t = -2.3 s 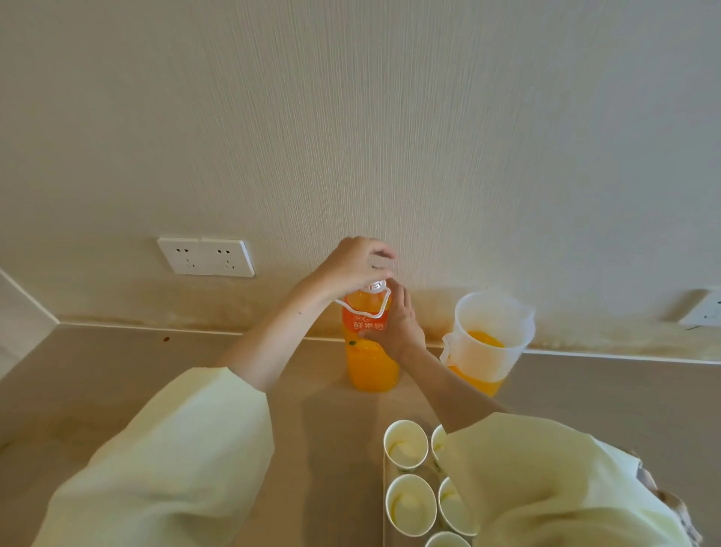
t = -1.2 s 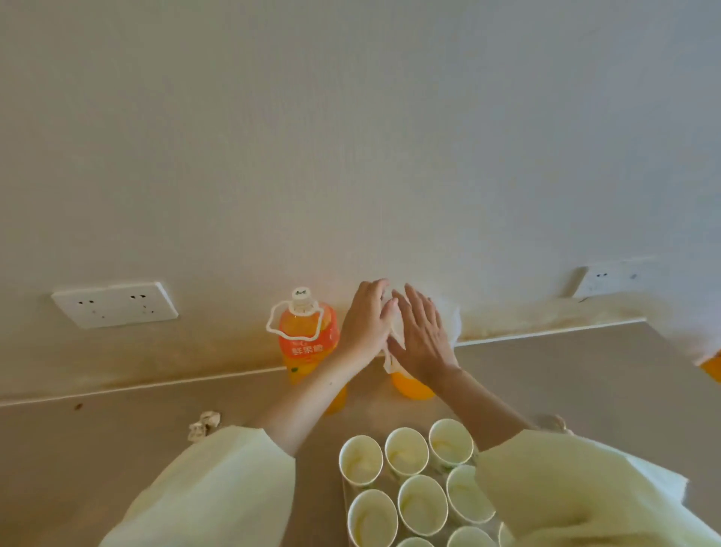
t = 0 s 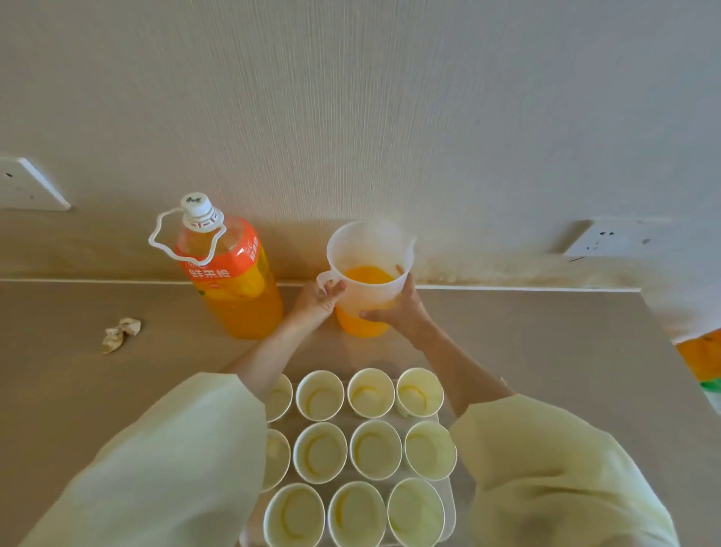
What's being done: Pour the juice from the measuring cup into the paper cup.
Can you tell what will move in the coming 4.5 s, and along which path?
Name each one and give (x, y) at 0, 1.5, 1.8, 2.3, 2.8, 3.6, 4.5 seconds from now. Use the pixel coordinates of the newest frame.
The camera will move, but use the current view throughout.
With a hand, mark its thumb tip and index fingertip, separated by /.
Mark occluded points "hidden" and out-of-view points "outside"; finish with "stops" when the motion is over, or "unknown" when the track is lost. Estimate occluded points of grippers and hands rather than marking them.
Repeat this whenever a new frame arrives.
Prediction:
translucent plastic measuring jug: (367, 282) (388, 339) (384, 376) (376, 394) (364, 415) (366, 421) (359, 442)
left hand: (355, 270)/(342, 294) (367, 244)/(296, 265) (369, 294)/(304, 307) (365, 315)/(309, 348) (374, 350)/(310, 360) (372, 352)/(313, 361) (389, 367)/(335, 371)
right hand: (354, 316)/(395, 266) (341, 394)/(399, 311) (332, 425)/(390, 345) (353, 440)/(398, 355) (333, 428)/(379, 378) (345, 427)/(381, 386) (347, 442)/(377, 405)

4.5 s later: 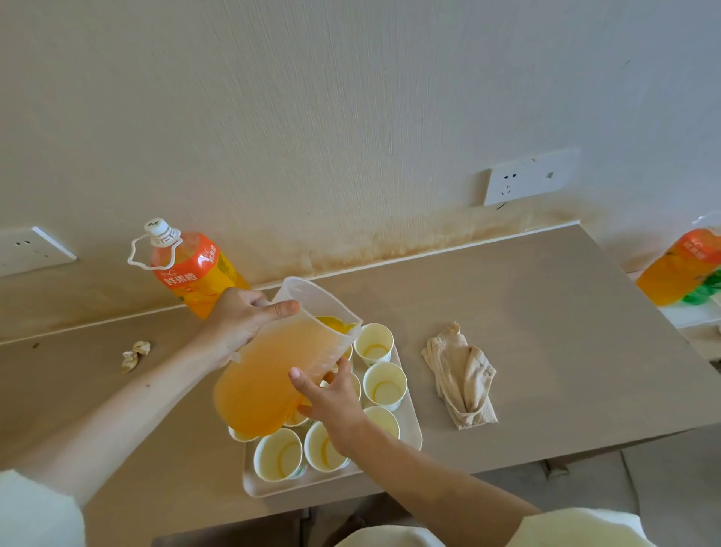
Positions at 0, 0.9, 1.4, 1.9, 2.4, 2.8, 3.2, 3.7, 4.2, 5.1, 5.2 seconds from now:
right hand: (288, 370)/(321, 347) (284, 368)/(316, 349) (285, 370)/(314, 351) (284, 370)/(311, 351) (282, 370)/(310, 350) (283, 370)/(312, 352) (285, 370)/(312, 351) (287, 367)/(312, 348) (285, 369)/(311, 352) stops

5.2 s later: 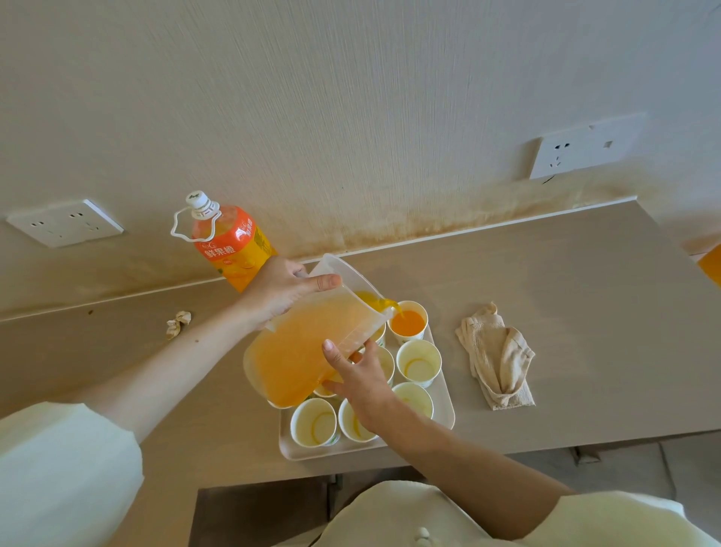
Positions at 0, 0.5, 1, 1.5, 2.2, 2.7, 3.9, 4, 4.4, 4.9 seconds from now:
translucent plastic measuring jug: (315, 333) (316, 334) (317, 334) (317, 334) (319, 332) (330, 316) (330, 384) (331, 390) (333, 399) (337, 399)
left hand: (342, 276)/(297, 285) (343, 279)/(298, 287) (344, 277)/(299, 286) (345, 278)/(300, 285) (343, 275)/(300, 283) (340, 262)/(299, 274) (355, 335)/(290, 340) (355, 341)/(293, 348) (358, 349)/(303, 359) (367, 348)/(309, 357)
right hand: (320, 346)/(343, 330) (322, 347)/(343, 330) (323, 344)/(346, 329) (323, 345)/(347, 330) (323, 341)/(349, 326) (330, 326)/(361, 308) (336, 406)/(365, 360) (334, 411)/(362, 368) (338, 419)/(363, 379) (346, 417)/(367, 379)

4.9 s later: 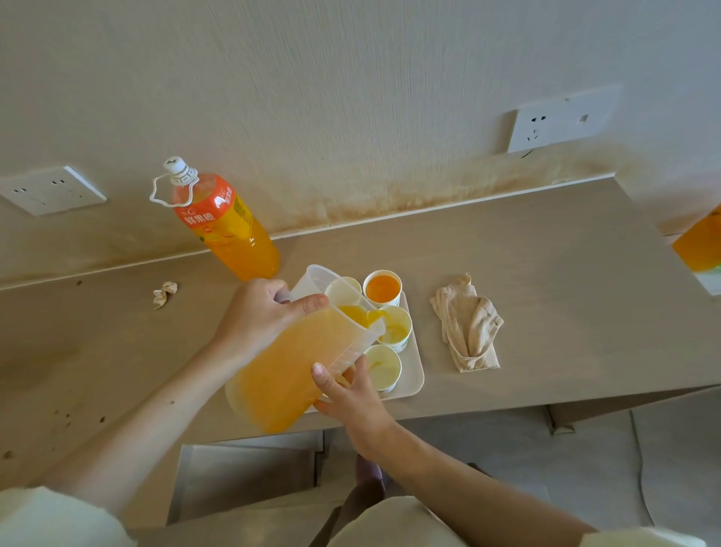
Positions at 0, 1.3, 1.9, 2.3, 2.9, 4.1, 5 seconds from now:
left hand: (327, 300)/(275, 310) (329, 294)/(276, 304) (338, 294)/(278, 305) (331, 297)/(276, 306) (334, 296)/(278, 307) (337, 295)/(278, 305) (342, 295)/(280, 304)

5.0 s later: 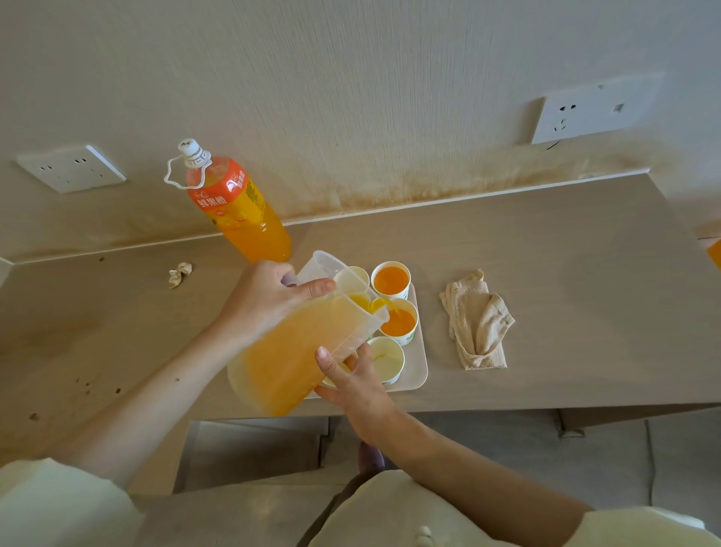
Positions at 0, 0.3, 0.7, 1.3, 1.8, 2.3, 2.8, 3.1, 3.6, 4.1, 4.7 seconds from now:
left hand: (344, 285)/(282, 291) (336, 284)/(280, 291) (341, 284)/(279, 290) (342, 284)/(280, 292) (341, 286)/(280, 291) (343, 284)/(279, 292) (332, 285)/(280, 293) (333, 286)/(280, 293) (333, 284)/(278, 291) (340, 285)/(278, 290) (328, 282)/(274, 294)

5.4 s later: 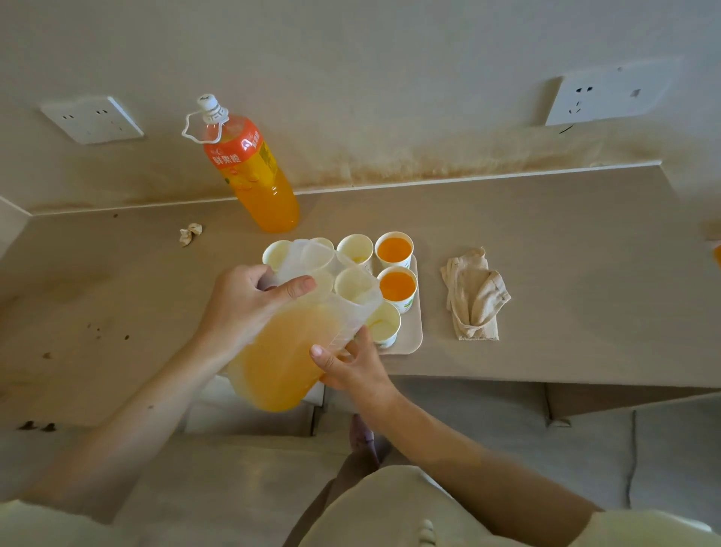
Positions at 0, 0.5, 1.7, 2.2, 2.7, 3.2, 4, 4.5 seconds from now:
translucent plastic measuring jug: (304, 327) (307, 377) (310, 370) (313, 370) (312, 368) (310, 370) stops
left hand: (316, 283)/(262, 297) (324, 334)/(266, 354) (336, 313)/(287, 335) stops
right hand: (306, 350)/(336, 313) (301, 401)/(328, 355) (317, 383)/(332, 351) (321, 383)/(333, 352) (319, 381)/(331, 350) (317, 384)/(328, 351) (313, 383)/(327, 352) (309, 384)/(323, 352)

